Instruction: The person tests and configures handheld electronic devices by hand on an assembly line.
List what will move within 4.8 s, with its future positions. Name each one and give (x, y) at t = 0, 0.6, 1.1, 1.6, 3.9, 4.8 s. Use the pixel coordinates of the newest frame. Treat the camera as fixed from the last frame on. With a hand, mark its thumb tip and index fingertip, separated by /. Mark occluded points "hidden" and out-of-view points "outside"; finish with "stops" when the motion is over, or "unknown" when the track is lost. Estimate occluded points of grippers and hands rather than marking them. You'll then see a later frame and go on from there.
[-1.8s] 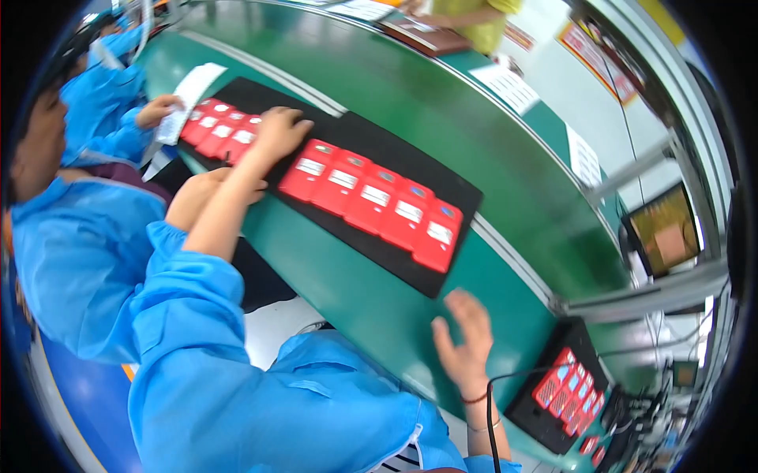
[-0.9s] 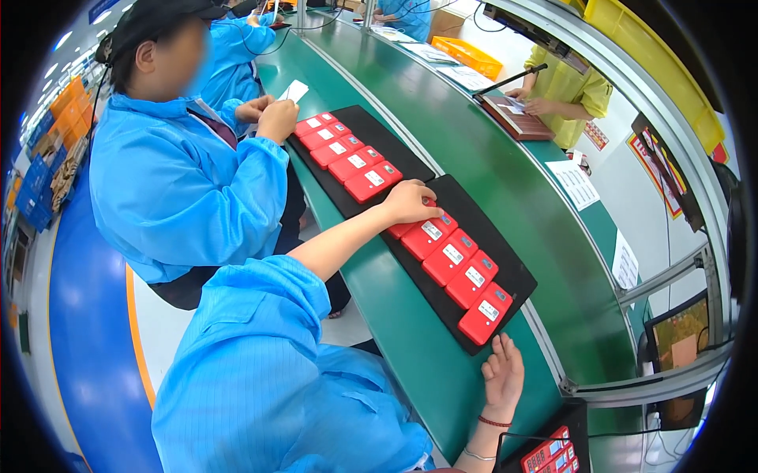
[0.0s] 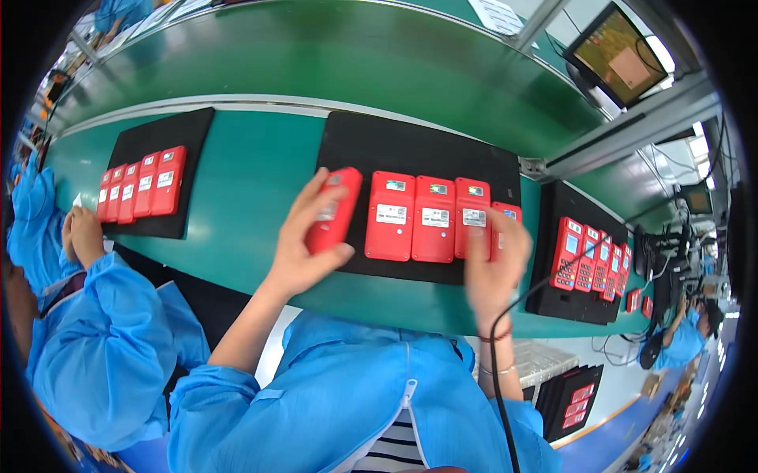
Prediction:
red payment terminal: (334, 210) (317, 197) (322, 194) (327, 202) (339, 180) (339, 180)
red payment terminal: (390, 215) (366, 212) (383, 196) stops
red payment terminal: (434, 219) (434, 219) (413, 213) (427, 203) stops
left hand: (348, 253)/(342, 192) (275, 208)/(288, 175) (308, 208)/(304, 181) (349, 254)/(332, 206) (347, 230)/(359, 212) (385, 264)/(391, 208)
right hand: (475, 233)/(486, 214) (391, 249)/(394, 213) (442, 236)/(446, 206) (476, 234)/(491, 210) (501, 247)/(505, 222) (469, 264)/(487, 217)

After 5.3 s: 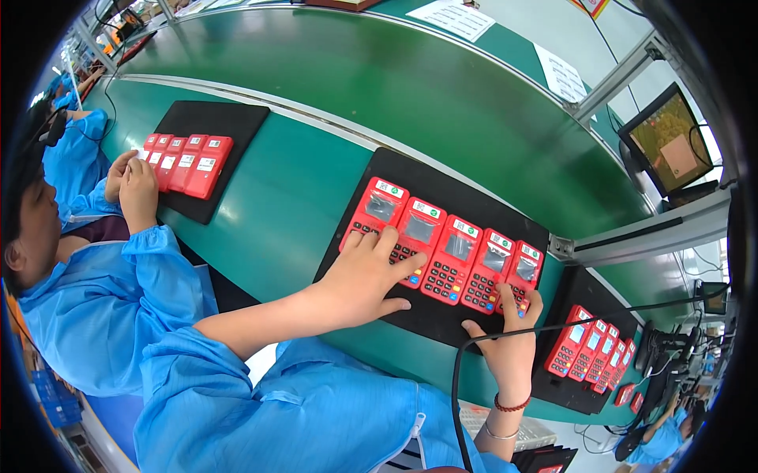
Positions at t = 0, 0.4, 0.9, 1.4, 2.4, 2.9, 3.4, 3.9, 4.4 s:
right hand: (470, 327)/(503, 284) (470, 324)/(503, 283) (470, 324)/(504, 283) (469, 321)/(503, 282) (468, 322)/(503, 283) (468, 322)/(504, 283) (453, 312)/(480, 279) (445, 302)/(465, 273) (448, 300)/(468, 271)

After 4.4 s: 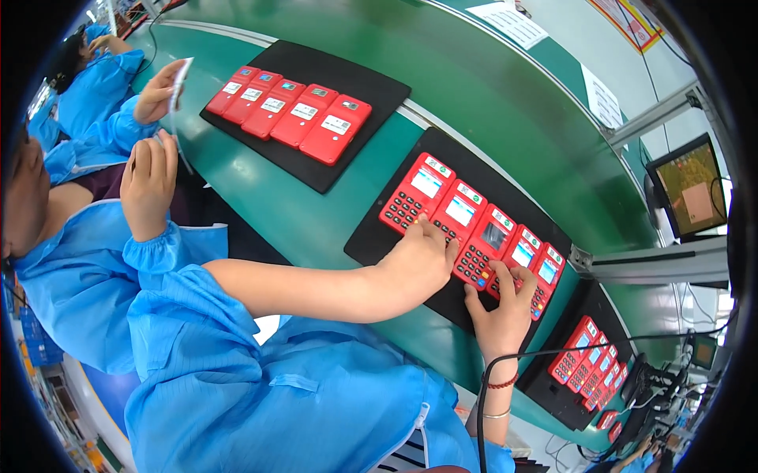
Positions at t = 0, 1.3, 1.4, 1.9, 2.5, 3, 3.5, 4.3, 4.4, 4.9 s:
left hand: (429, 265)/(445, 236) (442, 280)/(452, 239) (442, 281)/(452, 241) (417, 277)/(441, 238) (412, 278)/(440, 238) (418, 278)/(444, 241) (412, 205)/(412, 160) (414, 211)/(415, 158) stops
right hand: (471, 291)/(496, 265) (475, 287)/(498, 261) (475, 288)/(499, 263) (488, 309)/(513, 288) (502, 311)/(542, 298) (506, 314)/(538, 299) (465, 292)/(486, 271) (507, 306)/(523, 295) (523, 309)/(541, 301) (518, 310)/(539, 299)

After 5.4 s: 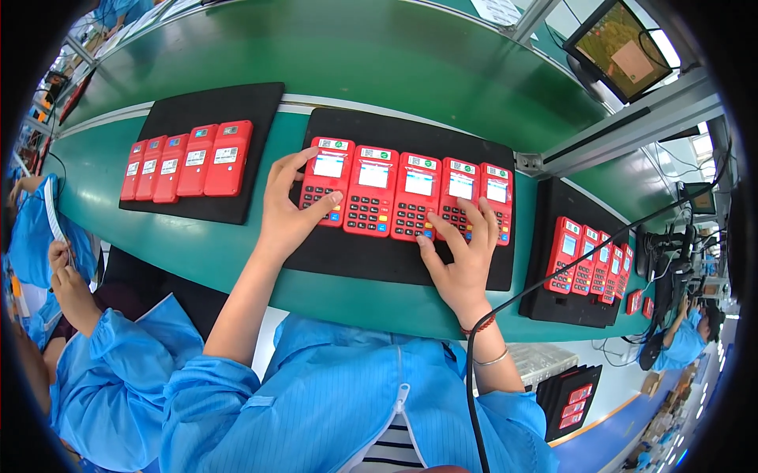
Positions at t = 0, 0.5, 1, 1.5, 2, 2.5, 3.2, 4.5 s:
left hand: (336, 196)/(316, 151) (328, 221)/(314, 153) (329, 203)/(319, 155) (331, 218)/(322, 160) (335, 222)/(329, 190) (407, 282)/(416, 257) (418, 274)/(426, 225) (409, 265)/(418, 249)
right hand: (425, 241)/(434, 217) (387, 261)/(388, 231) (374, 257)/(377, 215) (379, 259)/(376, 236) (435, 253)/(437, 230) (454, 264)/(461, 239) (448, 260)/(463, 221) (488, 257)/(495, 240)

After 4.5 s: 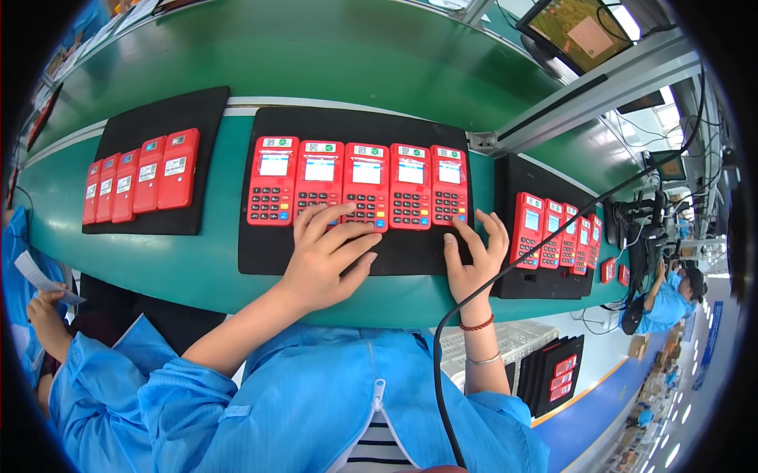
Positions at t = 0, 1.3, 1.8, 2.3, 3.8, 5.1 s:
black foam tray: (358, 192) (360, 216) (530, 276) (540, 237) (479, 412) (309, 428)
red payment terminal: (272, 180) (266, 190) (483, 259) (516, 216) (478, 389) hidden
red payment terminal: (319, 182) (314, 205) (513, 272) (545, 229) (478, 407) hidden
red payment terminal: (366, 186) (363, 213) (540, 277) (568, 235) (481, 422) hidden
red payment terminal: (410, 186) (410, 216) (571, 280) (590, 236) (489, 435) hidden
red payment terminal: (449, 184) (454, 209) (600, 278) (606, 229) (500, 446) hidden
black foam tray with red terminals: (550, 229) (550, 229) (550, 229) hidden (479, 413) hidden
left hand: (366, 257)/(374, 239) (247, 178)/(238, 166) (475, 250)/(457, 228) (507, 233)/(486, 187) (504, 391)/(496, 374) (429, 368)/(432, 360)
right hand: (449, 240)/(455, 222) (456, 216)/(447, 212) (592, 286)/(587, 276) (591, 232)/(585, 236) (488, 447)/(475, 447) (442, 357)/(447, 353)

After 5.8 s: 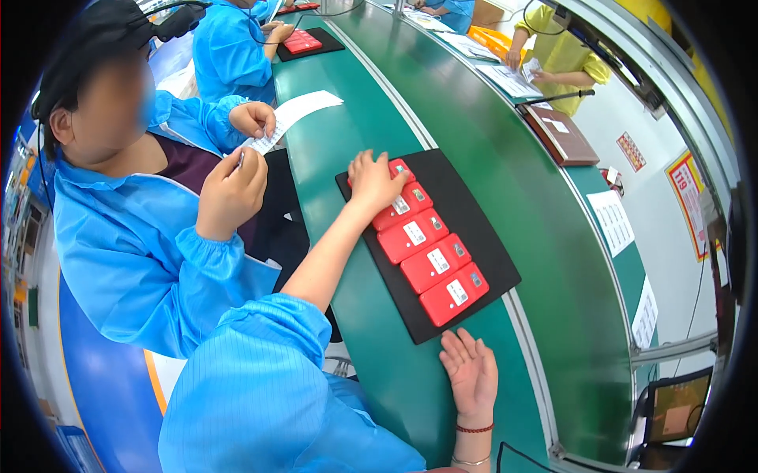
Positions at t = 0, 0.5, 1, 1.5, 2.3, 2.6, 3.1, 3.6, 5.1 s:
black foam tray: (432, 242) (433, 257) (437, 230) (451, 251) stops
red payment terminal: (385, 177) (405, 207) (401, 198) (404, 185) (426, 193) (429, 188) (429, 188) (433, 188) (437, 190)
red payment terminal: (400, 206) (418, 239) (415, 232) (414, 215) (437, 228) (443, 216) stops
red payment terminal: (412, 235) (419, 255) (424, 231) (437, 235) (437, 235) (437, 235) (458, 241) stops
red payment terminal: (435, 263) (436, 280) (444, 255) (455, 266) (455, 266) (455, 266) (455, 266) (473, 276) (468, 294)
red payment terminal: (455, 294) (451, 306) (460, 272) (458, 302) (471, 278) (471, 278) (471, 278) (471, 278) (476, 284)
left hand: (404, 174)/(385, 157) (423, 210)/(410, 201) (387, 201)/(407, 183) (377, 202)/(413, 175) (402, 184)/(410, 182) (400, 201)/(419, 185) (399, 213)/(420, 193) (407, 214)/(428, 194) (405, 211)/(423, 211)
right hand: (481, 341)/(458, 331) (463, 347)/(452, 355) (450, 317)/(457, 337) (438, 313)/(444, 334) (398, 215)/(428, 209) (425, 229)/(443, 226) (445, 268)/(466, 271) (468, 307)/(488, 304) (442, 342)/(470, 331)

